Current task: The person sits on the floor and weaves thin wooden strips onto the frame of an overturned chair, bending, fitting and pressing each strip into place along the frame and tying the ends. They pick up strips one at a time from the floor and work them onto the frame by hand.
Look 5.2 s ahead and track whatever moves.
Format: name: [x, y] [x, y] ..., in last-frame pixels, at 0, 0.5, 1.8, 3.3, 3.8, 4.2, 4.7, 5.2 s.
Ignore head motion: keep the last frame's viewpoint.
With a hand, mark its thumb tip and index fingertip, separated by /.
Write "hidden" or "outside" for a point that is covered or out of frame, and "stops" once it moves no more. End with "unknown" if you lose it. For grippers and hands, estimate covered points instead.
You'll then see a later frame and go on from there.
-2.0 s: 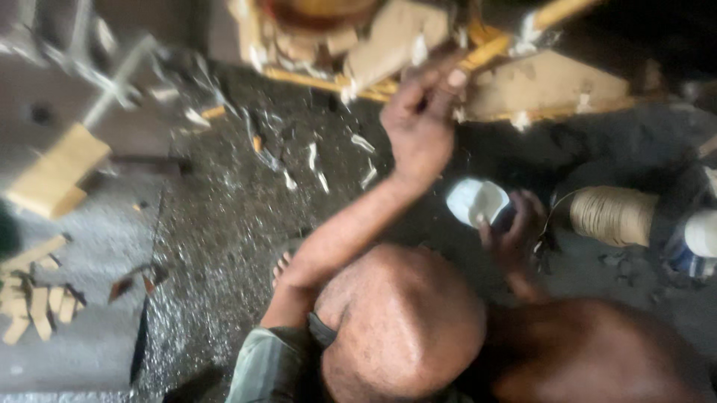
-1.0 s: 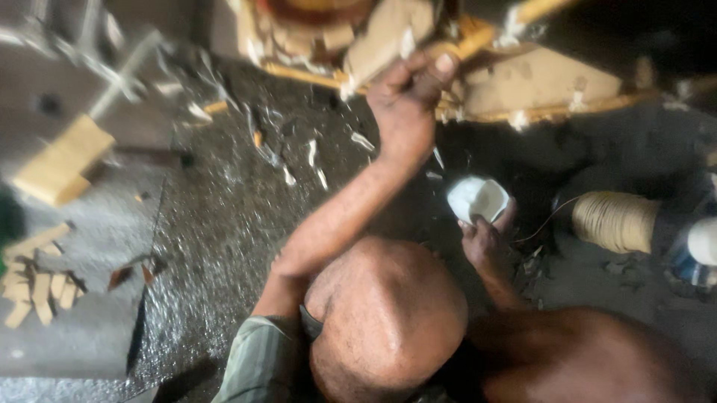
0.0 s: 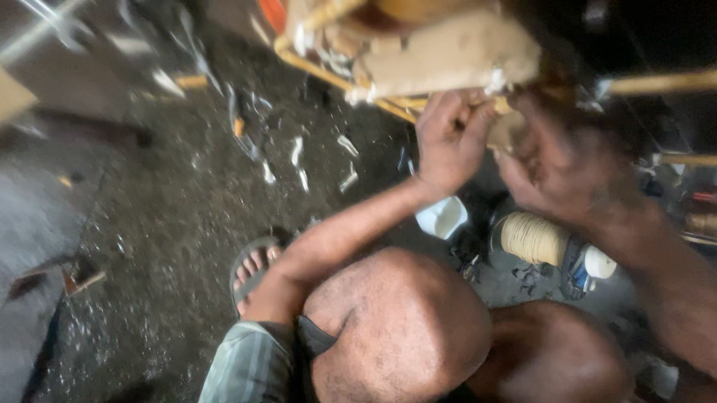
left hand: [495, 107]/[484, 94] [491, 106]/[482, 86] [487, 105]/[487, 91] [498, 115]/[501, 85] [484, 111]/[503, 75] [489, 118]/[502, 85] [437, 120]/[449, 61] [442, 132]/[445, 90]
right hand: [505, 148]/[518, 89] [490, 155]/[491, 104] [500, 106]/[499, 101] [512, 121]/[533, 81] [504, 122]/[541, 61] [458, 216]/[458, 179] [448, 141]/[479, 94] [439, 170]/[460, 132]

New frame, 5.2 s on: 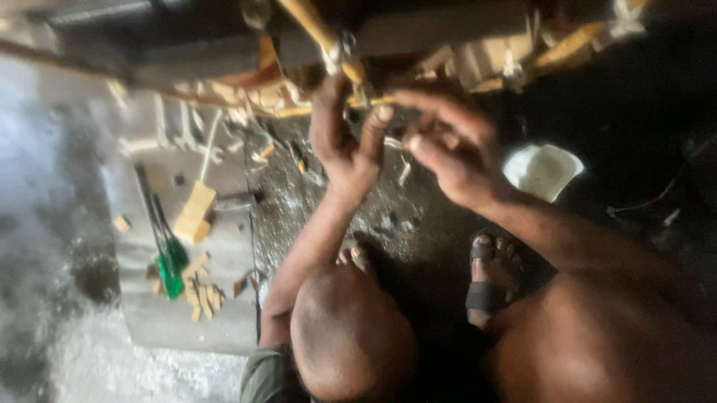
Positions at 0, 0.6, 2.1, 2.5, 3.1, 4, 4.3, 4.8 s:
tan paper strip: [195, 212] [195, 212] hidden hidden [401, 223] [403, 234] [408, 229] [398, 227]
left hand: [379, 109]/[351, 75] [354, 73]/[349, 56] unknown
right hand: [410, 142]/[399, 97] [432, 213]/[423, 178] [437, 234]/[426, 208] [451, 242]/[449, 208] [430, 197]/[437, 168] [500, 221]/[480, 214] [513, 215]/[496, 204] [466, 217]/[474, 170]

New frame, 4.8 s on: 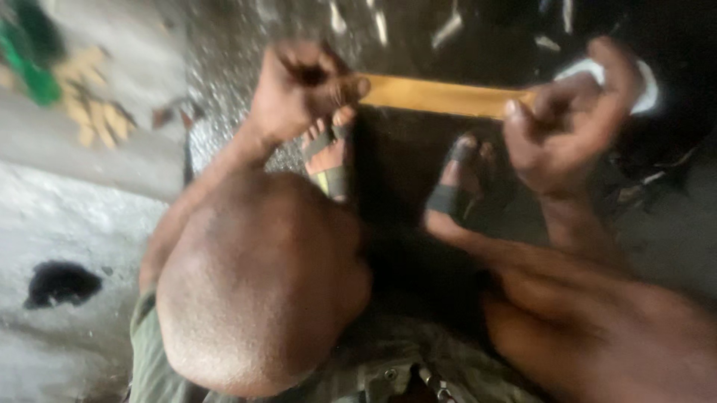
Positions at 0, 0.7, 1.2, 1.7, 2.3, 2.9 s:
tan paper strip: [443, 97] [342, 72] [429, 137] [525, 59] [592, 66] [517, 62]
left hand: [349, 81]/[338, 92] [239, 69]/[248, 60] [260, 191]/[277, 158] [488, 81]/[516, 53] [397, 43]/[402, 38] [522, 52]/[521, 54]
right hand: [522, 111]/[599, 49] [446, 81]/[458, 19] [532, 127]/[560, 103] [524, 82]/[567, 30] [680, 79]/outside [593, 129]/[638, 104]

